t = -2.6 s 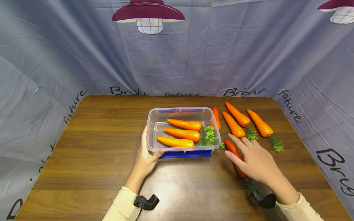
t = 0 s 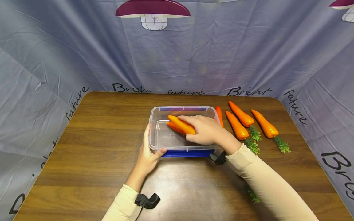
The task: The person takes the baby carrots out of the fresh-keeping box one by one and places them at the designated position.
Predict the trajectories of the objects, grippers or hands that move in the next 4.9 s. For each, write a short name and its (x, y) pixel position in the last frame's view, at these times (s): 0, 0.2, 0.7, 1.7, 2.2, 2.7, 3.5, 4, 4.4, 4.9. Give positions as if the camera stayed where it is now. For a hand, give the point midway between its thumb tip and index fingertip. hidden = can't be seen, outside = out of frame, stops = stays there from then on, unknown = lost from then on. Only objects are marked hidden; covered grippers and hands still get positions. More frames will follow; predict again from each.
yellow-orange toy carrot: (183, 125) (188, 124) (217, 130) (257, 159) (254, 159) (252, 156) (244, 146) stops
right hand: (185, 126) (190, 124) (219, 130) (256, 160) (255, 156) (253, 152) (252, 146) (217, 122) (195, 129) (188, 130)

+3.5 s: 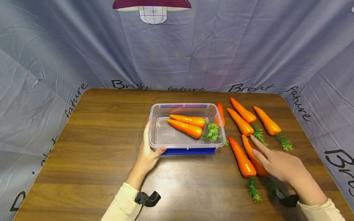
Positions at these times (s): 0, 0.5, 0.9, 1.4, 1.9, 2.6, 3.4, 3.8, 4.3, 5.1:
orange toy carrot: (186, 128) (186, 128) (186, 128) (184, 128) (184, 129) (182, 133) (190, 118) (208, 117) (249, 135) (281, 156)
right hand: (254, 144) (219, 120) (196, 127) (188, 127) (187, 131) (185, 133) (192, 119) (207, 117) (247, 134) (279, 155)

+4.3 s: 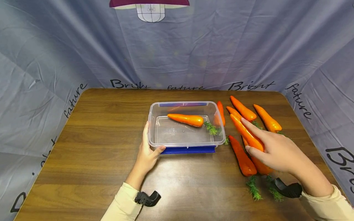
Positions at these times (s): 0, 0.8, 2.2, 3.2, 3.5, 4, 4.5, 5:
orange toy carrot: (248, 134) (281, 156) (275, 159) stops
right hand: (247, 133) (280, 154) (272, 153) (271, 135) (241, 115) (194, 109) (182, 116) (184, 120)

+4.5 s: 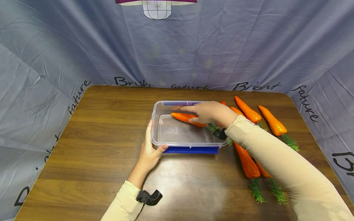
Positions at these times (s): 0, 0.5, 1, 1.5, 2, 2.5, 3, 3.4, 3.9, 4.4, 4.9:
orange toy carrot: (189, 119) (188, 119) (188, 120) (192, 115) (235, 122) (294, 143) (302, 163) (298, 164) (295, 162) (292, 159) (290, 158)
right hand: (186, 116) (187, 120) (185, 121) (192, 115) (233, 120) (289, 139) (296, 154) (290, 154) (287, 151) (286, 148) (287, 147)

